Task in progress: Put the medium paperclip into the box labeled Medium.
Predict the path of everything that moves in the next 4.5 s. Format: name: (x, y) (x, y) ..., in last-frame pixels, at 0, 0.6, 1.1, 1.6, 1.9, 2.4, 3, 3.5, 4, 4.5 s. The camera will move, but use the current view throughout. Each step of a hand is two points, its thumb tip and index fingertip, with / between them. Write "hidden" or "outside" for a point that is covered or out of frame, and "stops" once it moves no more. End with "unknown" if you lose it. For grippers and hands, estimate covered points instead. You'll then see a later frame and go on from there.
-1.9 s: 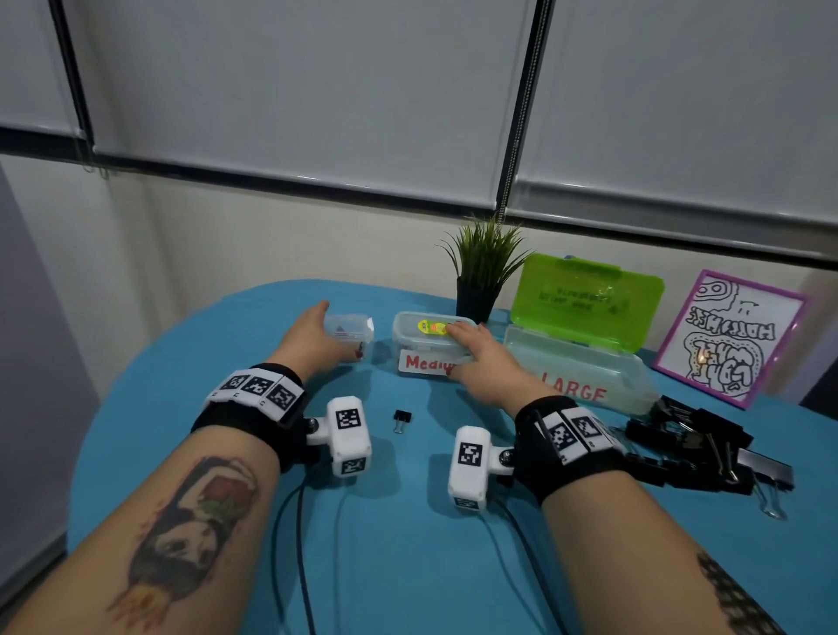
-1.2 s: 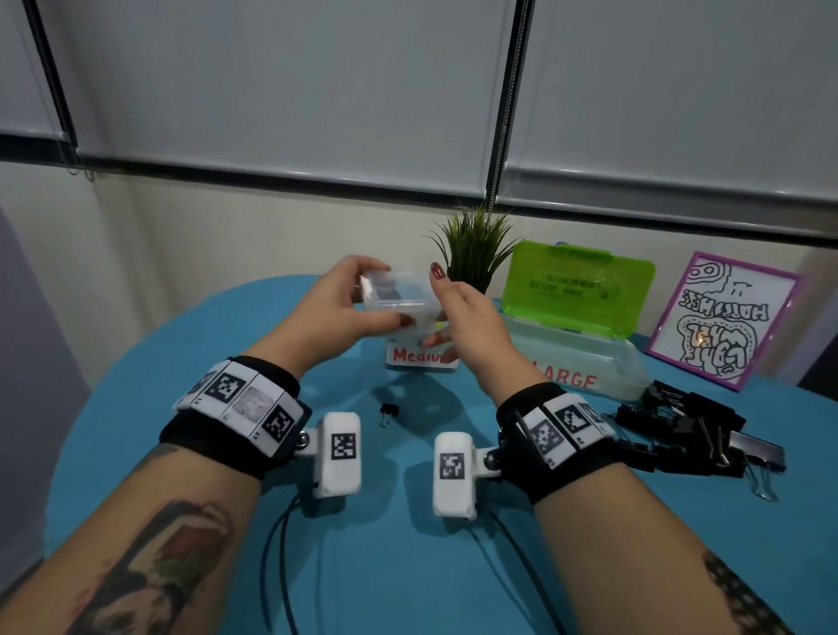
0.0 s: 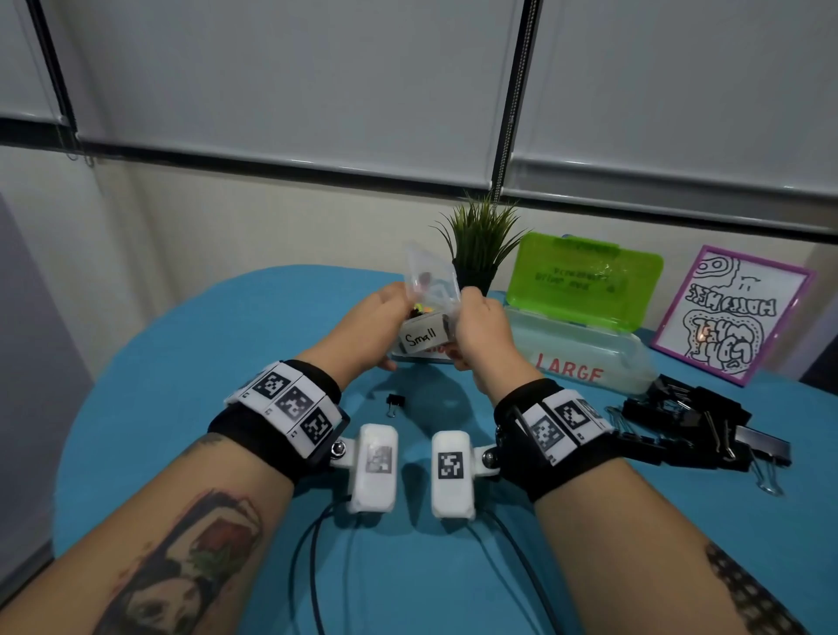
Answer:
small clear box labeled Small: (426, 327) (422, 334) (422, 335) (378, 317) (380, 316) (376, 318) (389, 327) (403, 334) (423, 334) (423, 336)
small black binder clip: (394, 402) (394, 402) (394, 402) (394, 402) (394, 399) (402, 374) (412, 312) hidden hidden hidden
left hand: (422, 282)/(434, 293) (421, 307)/(438, 297) (444, 292)/(446, 315) (358, 267)/(381, 286) (354, 265)/(374, 286) (350, 261)/(363, 284) (363, 265)/(379, 290) (396, 285)/(423, 301) (414, 298)/(411, 294) (441, 321)/(434, 305)
right hand: (464, 291)/(447, 310) (465, 315)/(449, 330) (459, 312)/(448, 332) (420, 345)/(414, 359) (392, 420)/(396, 398) (401, 392)/(410, 372) (414, 320)/(427, 317) (425, 283)/(408, 327) (435, 284)/(405, 326) (432, 301)/(404, 327)

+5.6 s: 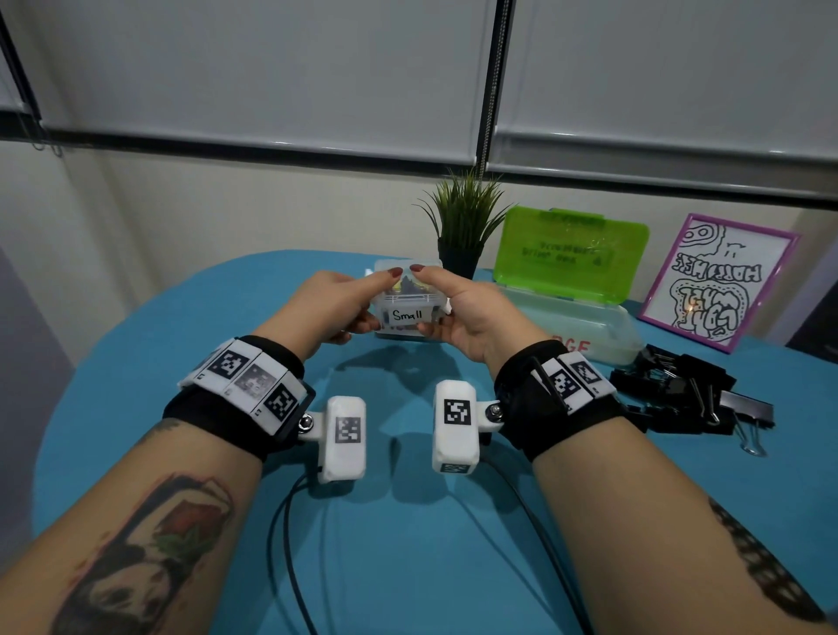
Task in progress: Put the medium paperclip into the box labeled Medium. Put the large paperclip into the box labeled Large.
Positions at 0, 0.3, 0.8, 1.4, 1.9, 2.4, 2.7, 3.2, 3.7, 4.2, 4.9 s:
small clear box labeled Small: (407, 302) (408, 304) (402, 300) (319, 313) stops
large black binder clip: hidden hidden hidden hidden hidden hidden hidden (607, 405) (543, 294) hidden hidden
large black binder clip: hidden hidden hidden hidden hidden hidden hidden (622, 387) (606, 286) hidden hidden
left hand: (395, 264)/(383, 300) (395, 272)/(390, 294) (394, 270)/(391, 290) (304, 293)/(293, 286) (312, 267)/(275, 272) (534, 312)/(525, 307) (626, 402)/(624, 370) (613, 419)/(603, 397) (550, 303)/(545, 285) (504, 320)/(537, 329) (532, 319)/(550, 325)
right hand: (410, 270)/(411, 286) (407, 265)/(421, 283) (429, 261)/(442, 259) (429, 314)/(421, 290) (414, 325)/(422, 287) (620, 300)/(620, 301) (616, 388)/(643, 374) (637, 391)/(631, 381) (611, 297)/(606, 273) (582, 332)/(557, 334) (611, 378)/(630, 357)

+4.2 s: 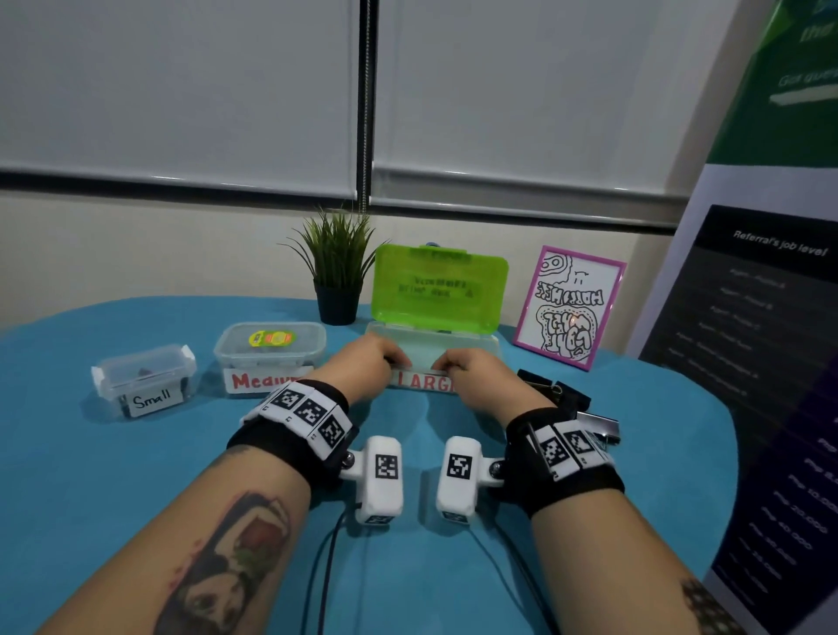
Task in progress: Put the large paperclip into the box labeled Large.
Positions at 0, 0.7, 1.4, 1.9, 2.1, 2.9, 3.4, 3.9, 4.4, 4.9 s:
large black binder clip: hidden (514, 381) (516, 338) (479, 370) (493, 332) (423, 357) (412, 359) (424, 373) hidden hidden
left hand: (374, 364)/(410, 369) (402, 361)/(422, 364) (406, 372)/(422, 373) (431, 373)/(418, 378) (454, 355)/(440, 350) (404, 364)/(405, 377) (408, 362)/(420, 338) (405, 361)/(399, 371) (425, 369)/(427, 377) (417, 377)/(437, 375)
right hand: (453, 368)/(429, 373) (483, 412)/(501, 388) (506, 353)/(507, 325) (478, 357)/(464, 361) (495, 302)/(481, 308) (434, 374)/(431, 362) (423, 391)/(412, 372) (423, 399)/(426, 361) (452, 392)/(447, 377) (522, 392)/(527, 379)

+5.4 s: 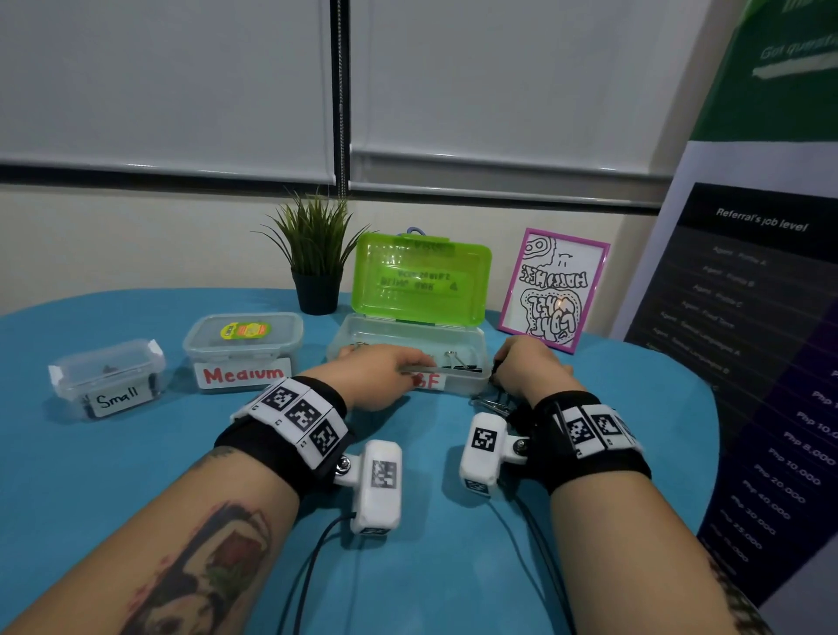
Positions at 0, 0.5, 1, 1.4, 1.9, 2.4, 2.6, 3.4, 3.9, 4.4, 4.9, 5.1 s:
large black binder clip: (499, 376) (490, 316) (463, 333) (454, 349) (447, 352) stops
large black binder clip: hidden hidden hidden hidden hidden hidden hidden (397, 319) (359, 325) (385, 322) (422, 344) (421, 342)
large black binder clip: hidden hidden hidden hidden hidden hidden hidden hidden hidden hidden (520, 339) (514, 297)
left hand: (415, 374)/(437, 362) (414, 365)/(431, 368) (430, 375)/(440, 360) (421, 379)/(436, 365) (421, 374)/(435, 363) (421, 375)/(434, 366) (422, 368)/(436, 366) (399, 336)/(397, 296) (381, 317)/(358, 317) (392, 343)/(399, 307) (397, 339)/(414, 323) (402, 347)/(410, 324)
right hand: (498, 374)/(496, 365) (476, 317)/(475, 295) (442, 336)/(454, 316) (477, 357)/(457, 334) (503, 397)/(527, 385) (508, 383)/(535, 363) (508, 379)/(523, 368) (491, 367)/(522, 369) (522, 397)/(535, 387) (506, 384)/(524, 371) (525, 349)/(526, 333) (502, 301)/(519, 286)

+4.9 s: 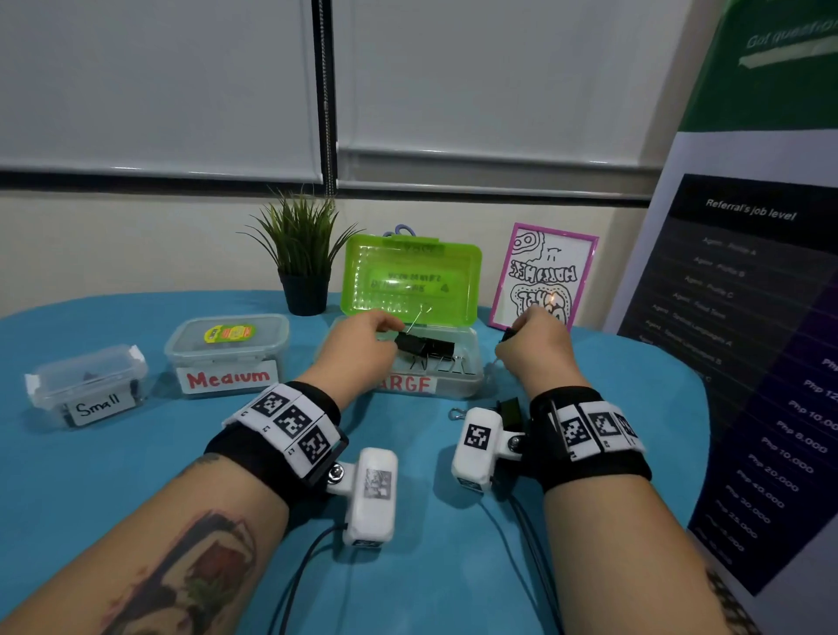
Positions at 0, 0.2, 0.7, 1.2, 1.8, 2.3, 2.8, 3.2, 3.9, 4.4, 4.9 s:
large black binder clip: (410, 343) (409, 340) (363, 314) (382, 347) (384, 348) (382, 348) hidden hidden hidden hidden hidden
large black binder clip: (509, 335) (502, 293) (414, 345) (409, 356) (412, 359) (408, 353) (402, 349) hidden hidden hidden hidden
large black binder clip: (591, 410) (591, 410) (591, 410) (591, 410) (591, 410) (591, 410) (591, 410) (553, 373) (480, 300) (379, 335) hidden
left hand: (385, 339)/(402, 321) (390, 346)/(398, 323) (340, 319)/(348, 303) (378, 354)/(380, 368) (390, 350)/(391, 362) (392, 353)/(382, 372) (390, 357)/(384, 373) (438, 383)/(457, 378) (460, 354)/(448, 329) (391, 353)/(369, 312) (402, 361)/(401, 361)
right hand: (515, 345)/(516, 329) (490, 298)/(506, 282) (397, 349)/(399, 344) (427, 359)/(432, 353) (440, 361)/(436, 357) (432, 341)/(419, 338) (400, 363)/(405, 368) (537, 367)/(567, 354) (473, 310)/(478, 297) (481, 412)/(518, 392) (501, 419)/(517, 402)

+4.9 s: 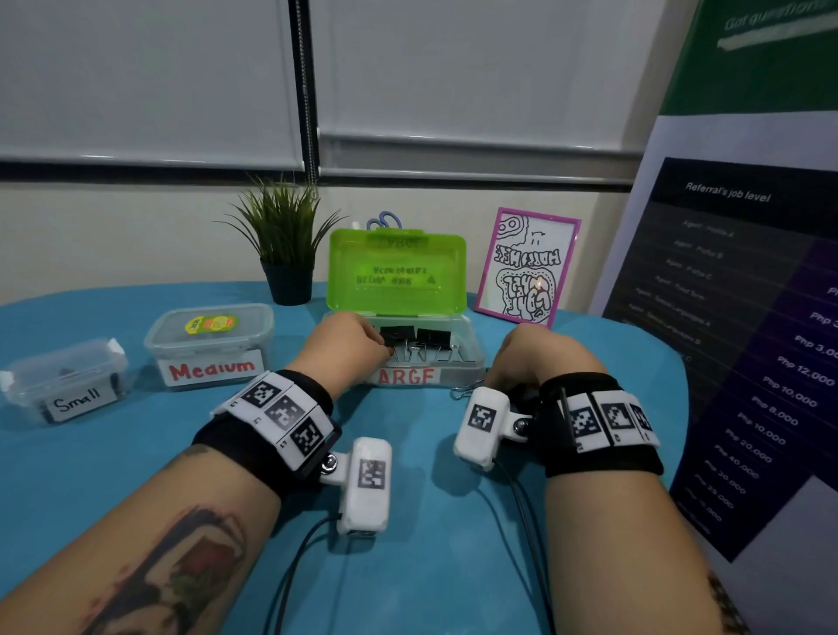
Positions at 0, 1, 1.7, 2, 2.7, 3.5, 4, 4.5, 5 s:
large black binder clip: hidden (443, 300) (417, 346) (420, 343) hidden hidden hidden hidden hidden
large black binder clip: hidden hidden hidden hidden (471, 423) (432, 291) (359, 332) (325, 299) (368, 298)
large black binder clip: hidden hidden hidden hidden (502, 426) (471, 279) (439, 333) (423, 340) hidden
left hand: (389, 347)/(388, 348) (392, 347)/(393, 361) (400, 350)/(417, 344) (401, 362)/(418, 360) (482, 452)/(489, 405) (414, 301)/(413, 282) (337, 326)/(357, 326) (331, 299)/(327, 288) (368, 281)/(353, 267)
right hand: (487, 402)/(503, 384) (435, 306)/(436, 279) (426, 345)/(394, 346) (467, 340)/(484, 330) (480, 423)/(490, 405) (461, 274)/(464, 251) (455, 317)/(428, 322) (438, 337)/(433, 331) (391, 290)/(391, 283)

